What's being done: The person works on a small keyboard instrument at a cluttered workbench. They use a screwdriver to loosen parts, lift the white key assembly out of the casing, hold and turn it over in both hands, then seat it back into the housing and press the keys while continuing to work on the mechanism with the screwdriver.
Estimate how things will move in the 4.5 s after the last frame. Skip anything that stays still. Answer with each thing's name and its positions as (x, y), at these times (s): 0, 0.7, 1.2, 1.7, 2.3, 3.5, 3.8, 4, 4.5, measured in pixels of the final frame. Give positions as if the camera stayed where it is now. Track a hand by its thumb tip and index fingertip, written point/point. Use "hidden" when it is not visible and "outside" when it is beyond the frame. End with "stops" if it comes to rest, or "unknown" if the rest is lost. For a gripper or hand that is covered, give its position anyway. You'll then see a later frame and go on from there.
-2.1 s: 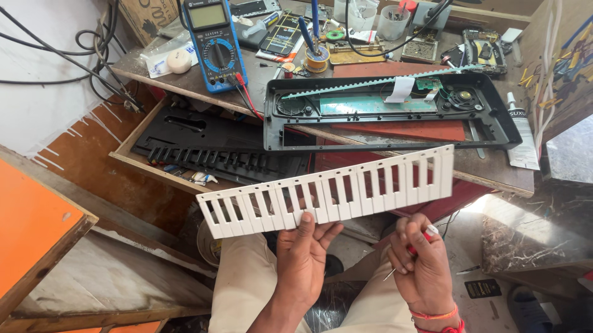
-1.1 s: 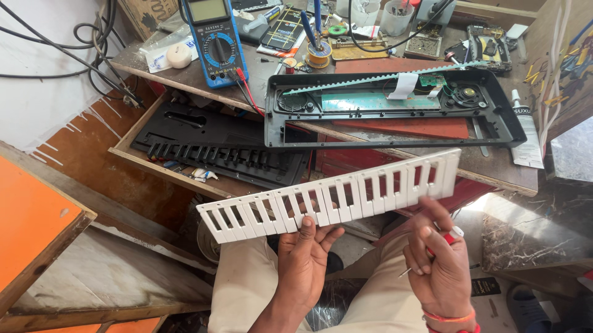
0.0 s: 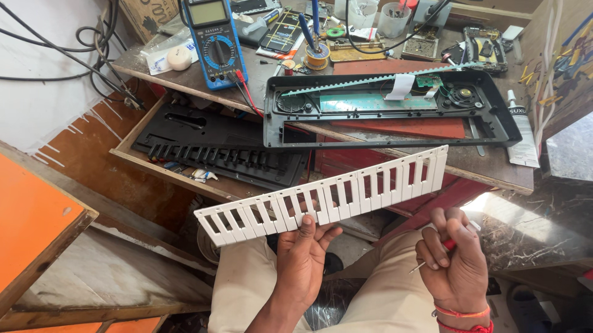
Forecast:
white plastic key assembly: (326, 197) (326, 193) (353, 186) (365, 180) (370, 109) (371, 108) (367, 110) (372, 114) (389, 108)
red screwdriver with white cap: (448, 245) (420, 248) (418, 234) (429, 230) (478, 160) (488, 142) (489, 140) (491, 140) (504, 141)
left hand: (306, 216)/(320, 205) (309, 212)/(324, 202) (321, 204)/(339, 195) (298, 195)/(314, 181) (297, 128)/(309, 116) (291, 131)/(305, 118) (292, 135)/(294, 122) (277, 141)/(290, 131) (279, 151)/(269, 132)
right hand: (456, 226)/(451, 221) (415, 230)/(410, 211) (414, 212)/(406, 210) (429, 205)/(431, 220) (473, 135)/(463, 143) (476, 123)/(475, 116) (474, 122)/(477, 114) (475, 124)/(480, 115) (498, 121)/(501, 113)

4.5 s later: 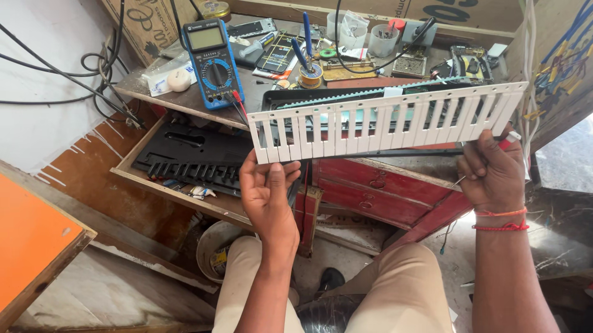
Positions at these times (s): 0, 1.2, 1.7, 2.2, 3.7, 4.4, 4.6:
white plastic key assembly: (382, 123) (397, 121) (394, 125) (394, 125) (266, 96) (328, 137) (328, 139)
red screwdriver with white cap: (496, 153) (503, 153) (501, 153) (501, 152) (491, 158) (487, 157) (483, 155)
left hand: (275, 167)/(265, 149) (263, 166)/(258, 145) (232, 149)/(265, 145) (245, 146)/(240, 124) (317, 117)/(255, 50) (357, 171)/(327, 102) (359, 178)/(332, 104)
right hand: (488, 134)/(491, 126) (491, 135)/(501, 139) (488, 134)/(499, 140) (487, 135)/(500, 142) (507, 138)/(485, 128) (477, 134)/(465, 123) (460, 139)/(457, 130)

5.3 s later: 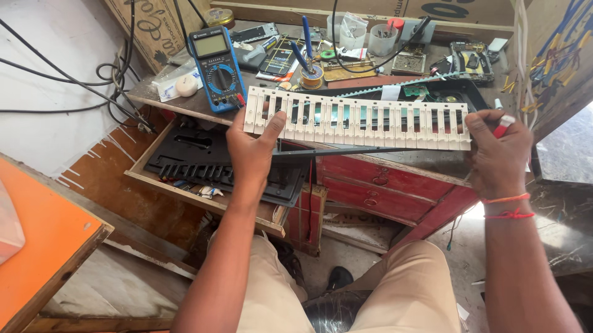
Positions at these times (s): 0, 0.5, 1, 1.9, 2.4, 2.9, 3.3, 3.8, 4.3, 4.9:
white plastic key assembly: (357, 121) (371, 133) (369, 136) (367, 142) stops
red screwdriver with white cap: (496, 135) (490, 120) (555, 102) (507, 124) (510, 125) (508, 126) (506, 127) (508, 125) (512, 123) (540, 120)
left hand: (282, 115)/(275, 109) (307, 146)/(276, 128) (308, 151)/(275, 125) (297, 163)/(274, 146) (310, 176)/(276, 150) (308, 177)/(277, 152) (308, 178)/(278, 153) (310, 177)/(278, 152) (310, 177)/(279, 152) (312, 176)/(275, 147)
right hand: (468, 117)/(472, 120) (468, 117)/(475, 114) (555, 90)/(539, 84) (489, 109)/(495, 111) (505, 118)/(497, 121) (503, 119)/(497, 121) (502, 120)/(497, 124) (505, 119)/(499, 122) (506, 116)/(501, 122) (543, 109)/(535, 120)

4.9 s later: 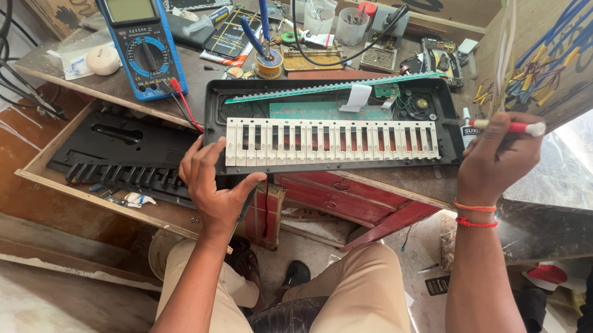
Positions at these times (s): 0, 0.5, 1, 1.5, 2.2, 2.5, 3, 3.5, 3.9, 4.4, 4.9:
red screwdriver with white cap: (500, 126) (489, 131) (489, 130) (483, 119) (477, 117) (488, 119) (479, 117) (485, 117) (477, 117) (471, 116) (485, 116)
left hand: (268, 177)/(225, 143) (267, 176)/(217, 136) (267, 176)/(218, 137) (268, 175)/(219, 137) (269, 176)/(221, 137) (269, 176)/(243, 156) stops
right hand: (505, 115)/(495, 125) (491, 121)/(482, 131) (490, 120)/(483, 129) (481, 108)/(478, 119) (474, 105)/(471, 116) (489, 105)/(481, 117) (476, 107)/(474, 116) (486, 107)/(481, 118) (476, 108)/(472, 117) (471, 109)/(469, 117) (487, 108)/(482, 115)

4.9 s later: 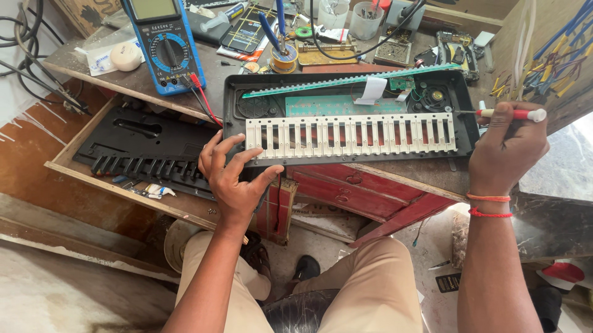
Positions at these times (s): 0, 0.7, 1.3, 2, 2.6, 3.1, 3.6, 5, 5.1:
red screwdriver with white cap: (502, 114) (489, 114) (482, 117) (491, 116) (490, 114) (498, 114) (492, 115) (481, 115) (479, 115)
left hand: (284, 169)/(261, 154) (285, 169)/(260, 154) (283, 169)/(259, 154) (285, 169)/(260, 154) (285, 168)/(259, 151) (287, 167)/(259, 151) (287, 170)/(260, 152) (437, 171)/(430, 123) (438, 172)/(428, 122)
right hand: (505, 106)/(499, 113) (487, 105)/(484, 115) (481, 106)/(478, 119) (492, 109)/(488, 118) (489, 107)/(485, 116) (500, 109)/(495, 116) (493, 109)/(489, 117) (478, 105)/(475, 115) (477, 105)/(474, 115)

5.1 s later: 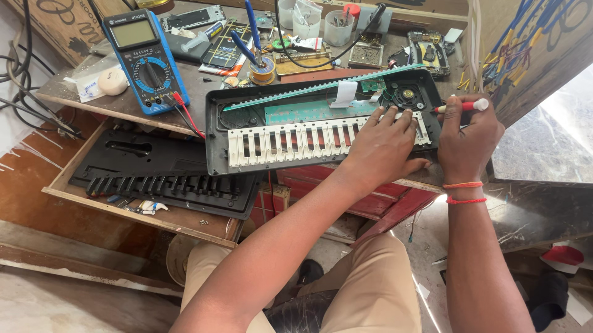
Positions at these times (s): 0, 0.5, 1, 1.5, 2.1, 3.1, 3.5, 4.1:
red screwdriver with white cap: (457, 107) (459, 106) (463, 106) (462, 106) (462, 105) (452, 84) (459, 91) (444, 94)
left hand: (425, 166)/(410, 119) (430, 165)/(410, 119) (433, 167)/(410, 124) (433, 167)/(411, 123) (429, 168)/(410, 124) (432, 168)/(424, 123) stops
right hand: (453, 98)/(452, 108) (456, 97)/(455, 108) (458, 97)/(457, 107) (457, 98)/(456, 106) (457, 96)/(456, 105) (442, 87)/(455, 74) (450, 89)/(457, 89) (443, 95)/(444, 93)

